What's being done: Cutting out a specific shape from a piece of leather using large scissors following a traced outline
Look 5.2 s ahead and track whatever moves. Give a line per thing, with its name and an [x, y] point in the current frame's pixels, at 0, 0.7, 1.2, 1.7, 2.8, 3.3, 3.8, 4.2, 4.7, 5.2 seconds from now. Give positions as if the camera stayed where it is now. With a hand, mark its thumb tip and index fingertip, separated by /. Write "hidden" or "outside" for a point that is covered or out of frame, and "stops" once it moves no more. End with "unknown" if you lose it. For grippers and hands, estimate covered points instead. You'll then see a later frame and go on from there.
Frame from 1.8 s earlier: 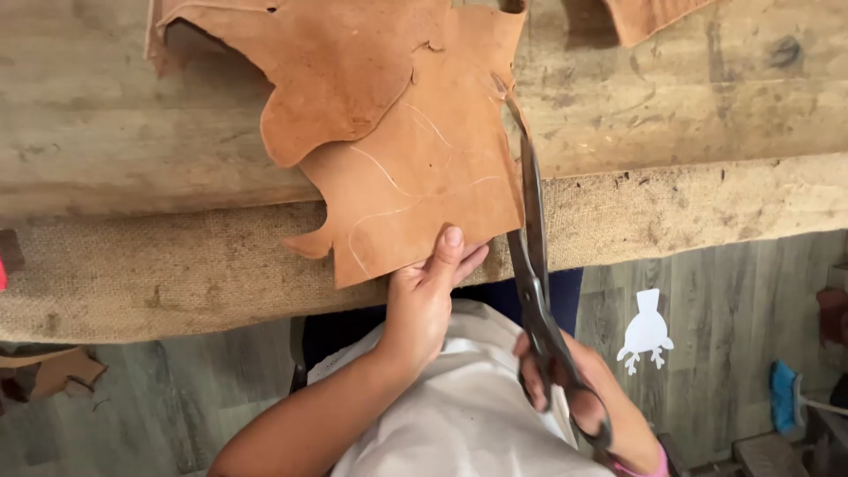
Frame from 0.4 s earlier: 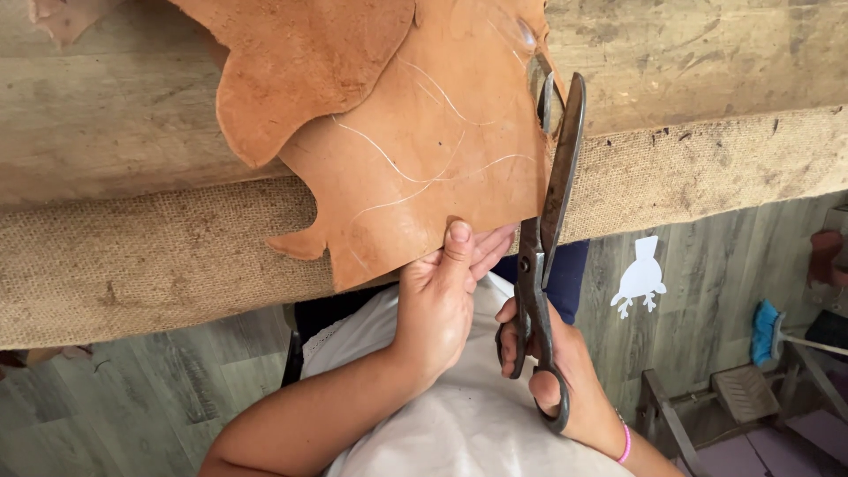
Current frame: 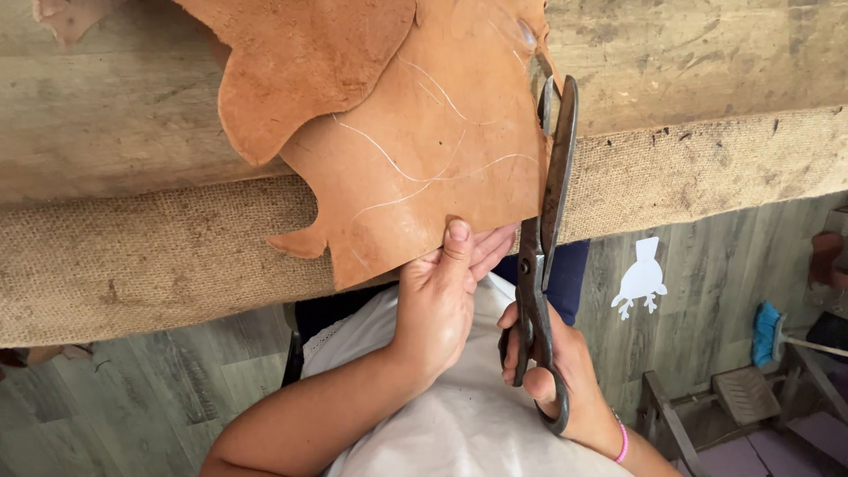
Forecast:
large metal scissors: [535, 266] [533, 264] [523, 259] [520, 259] [527, 298] [530, 275] [515, 277] [511, 273] [522, 269] [460, 275]
tan leather sheet with traced outline: [404, 133] [410, 132] [408, 137] [404, 140] [387, 154] [403, 153] [401, 153] [398, 155] [394, 157] [332, 147]
left hand: [457, 226]/[479, 255] [467, 228]/[496, 228] [457, 236]/[489, 224] [454, 236]/[487, 228] [450, 247]/[459, 232] [465, 250]/[465, 230] [459, 251]/[463, 237] [456, 253]/[463, 237] [452, 255]/[453, 229] [370, 236]/[370, 219]
right hand: [546, 384]/[502, 329] [532, 375]/[500, 326] [534, 375]/[494, 316] [527, 375]/[493, 316] [593, 425]/[512, 356] [580, 407]/[494, 318] [553, 423]/[490, 327] [539, 408]/[488, 327] [550, 389]/[507, 328] [489, 397]/[448, 334]

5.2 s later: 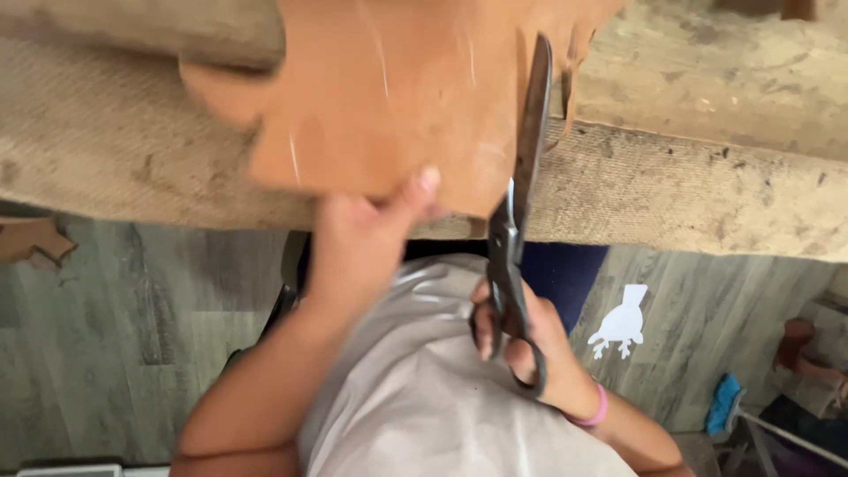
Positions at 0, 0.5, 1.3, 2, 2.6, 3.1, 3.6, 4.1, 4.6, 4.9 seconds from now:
large metal scissors: [507, 236] [491, 228] [494, 225] [503, 235] [489, 238] [493, 235] [497, 232] [503, 225] [487, 224] [493, 222]
tan leather sheet with traced outline: [417, 73] [418, 69] [415, 68] [415, 76] [405, 90] [402, 95] [409, 92] [406, 89] [393, 90] [382, 96]
left hand: [432, 173]/[429, 161] [454, 194]/[461, 210] [445, 195]/[454, 209] [438, 210]/[450, 215] [451, 212]/[457, 229] [452, 217]/[454, 225] [447, 223]/[447, 232] [443, 226]/[449, 226] [424, 216]/[426, 228] [412, 217]/[408, 247]
right hand: [522, 355]/[474, 299] [519, 369]/[460, 290] [506, 347]/[471, 289] [536, 346]/[500, 296] [535, 350]/[489, 297] [556, 346]/[506, 293] [558, 331]/[518, 295] [580, 308]/[538, 279] [562, 298]/[528, 276] [558, 280]/[543, 277]

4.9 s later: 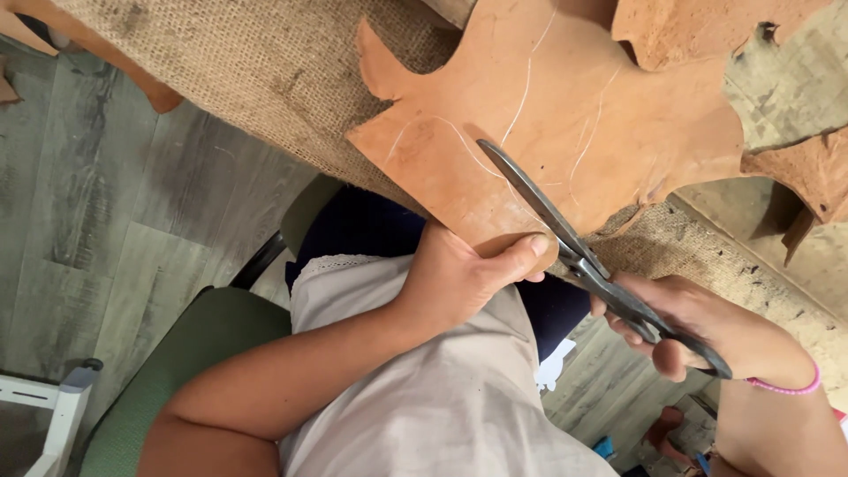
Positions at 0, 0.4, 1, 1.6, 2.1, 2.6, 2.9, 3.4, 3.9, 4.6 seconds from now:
tan leather sheet with traced outline: [567, 119] [567, 116] [566, 114] [569, 117] [569, 111] [569, 113] [571, 119] [572, 124] [573, 131] [580, 142]
left hand: [538, 238]/[525, 265] [540, 239]/[519, 267] [537, 243]/[521, 275] [526, 229]/[525, 224] [529, 231]/[529, 219] [528, 236]/[531, 200] [527, 237]/[524, 215] [530, 242]/[531, 219] [516, 236]/[513, 199] [522, 245]/[529, 213]
right hand: [658, 342]/[600, 327] [646, 350]/[602, 327] [633, 331]/[605, 309] [703, 330]/[602, 309] [659, 346]/[595, 300] [617, 325]/[593, 310] [685, 349]/[589, 317] [627, 360]/[586, 316] [641, 367]/[565, 324] [648, 368]/[569, 332]

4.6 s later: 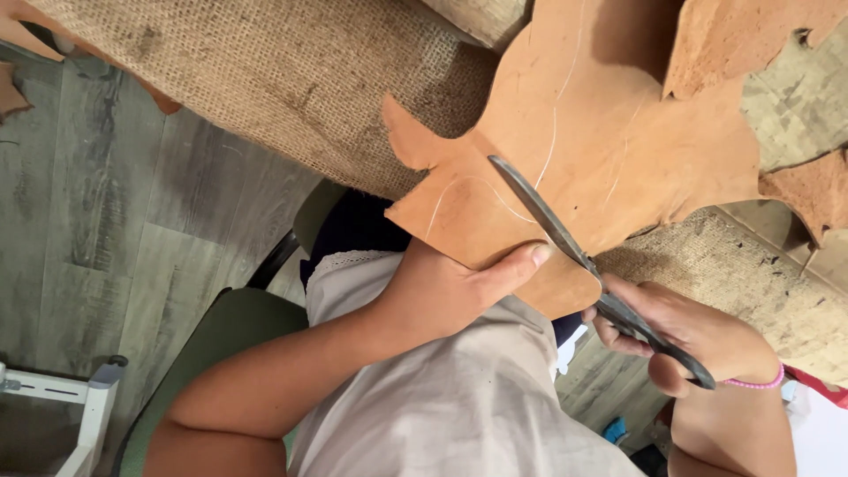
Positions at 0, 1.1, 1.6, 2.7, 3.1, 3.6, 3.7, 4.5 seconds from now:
large metal scissors: [596, 276] [588, 278] [585, 280] [580, 278] [580, 277] [600, 313] [624, 324] [711, 298]
tan leather sheet with traced outline: [596, 146] [594, 148] [592, 151] [592, 156] [593, 155] [576, 141] [573, 137] [573, 130]
left hand: [539, 252]/[544, 218] [542, 261]/[537, 220] [540, 263]/[537, 227] [538, 263]/[533, 232] [537, 261]/[533, 232] [508, 240]/[511, 238] [501, 234]/[497, 249] [494, 238]/[458, 286]
right hand: [669, 374]/[585, 332] [619, 370]/[603, 346] [633, 381]/[567, 336] [635, 386]/[578, 357] [631, 386]/[560, 341] [687, 408]/[597, 365] [678, 415]/[629, 381] [754, 341]/[735, 354]

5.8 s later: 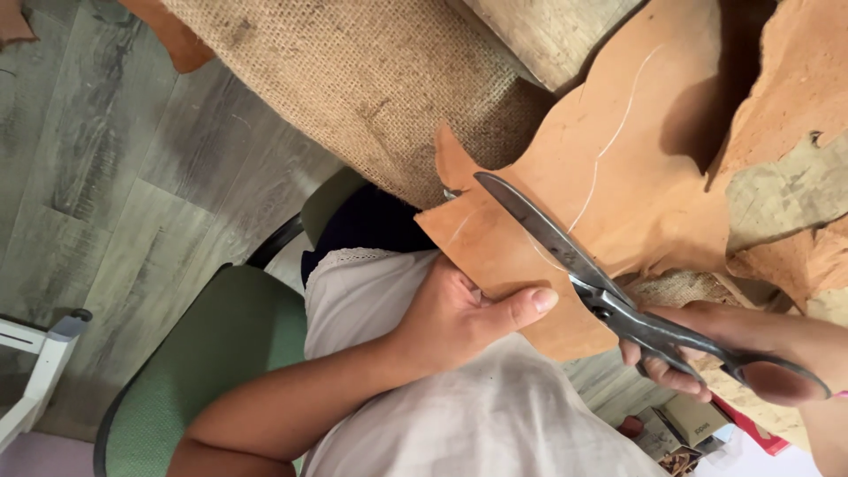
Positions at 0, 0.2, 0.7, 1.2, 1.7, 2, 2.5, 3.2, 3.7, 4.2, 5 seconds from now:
large metal scissors: [607, 299] [605, 297] [604, 296] [609, 293] [608, 285] [601, 283] [593, 281] [576, 280] [581, 282] [572, 283] [556, 279]
tan leather sheet with traced outline: [629, 179] [628, 179] [625, 182] [622, 182] [613, 179] [612, 177] [617, 174] [615, 179] [618, 187] [616, 189] [599, 196]
left hand: [548, 294]/[542, 292] [546, 292]/[546, 282] [544, 294]/[550, 265] [542, 294]/[550, 262] [523, 269]/[516, 273] [526, 268]/[514, 275] [526, 265]/[518, 264] [525, 269]/[522, 252] [532, 276]/[528, 244] [528, 278]/[524, 251] [501, 269]/[450, 301]
right hand: [753, 369]/[634, 374] [762, 378]/[630, 375] [770, 378]/[640, 366] [670, 369]/[699, 359] [662, 390]/[636, 332] [680, 353]/[628, 337] [676, 375]/[620, 337] [656, 371]/[618, 345] [632, 369]/[598, 331] [638, 388]/[604, 343] [624, 398]/[590, 353]

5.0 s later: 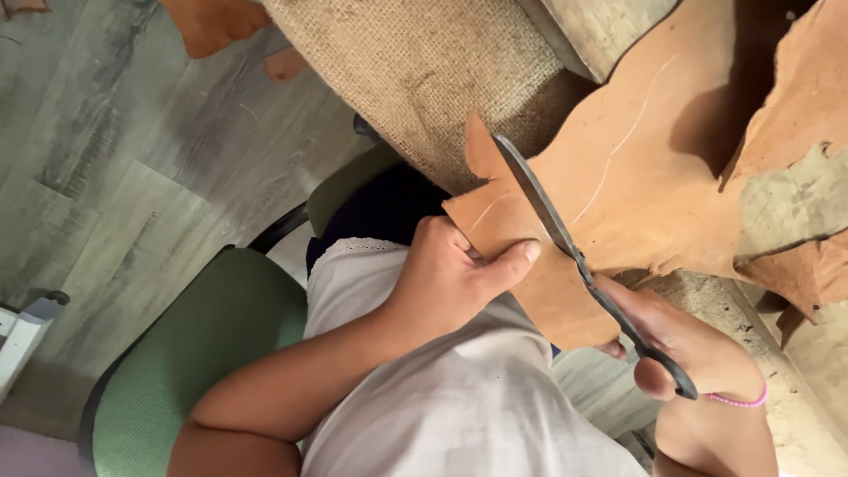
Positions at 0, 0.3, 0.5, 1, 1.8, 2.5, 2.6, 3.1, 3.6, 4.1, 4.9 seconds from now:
large metal scissors: [583, 265] [580, 262] [576, 262] [567, 256] [565, 252] [594, 265] [605, 299] [782, 414] [707, 278] [732, 315] [745, 323]
tan leather sheet with traced outline: [639, 179] [636, 175] [637, 174] [634, 170] [627, 173] [665, 196] [673, 231] outside [816, 338] outside [844, 341]
left hand: [534, 249]/[482, 276] [533, 245]/[470, 271] [533, 246]/[465, 269] [524, 229]/[460, 272] [529, 238]/[460, 277] [484, 284]/[502, 277] [443, 193]/[536, 168] [746, 192]/[761, 207] [722, 209]/[692, 206] [785, 274]/[718, 286] [757, 282]/[720, 276]
right hand: [656, 373]/[608, 343] [642, 373]/[563, 329] [629, 380]/[553, 317] [610, 367]/[574, 348] [616, 372]/[592, 369] [658, 413]/[571, 329] [670, 461]/[597, 343] outside/[664, 475] [677, 377]/[621, 290] [719, 456]/[602, 335] [764, 467]/[615, 376]

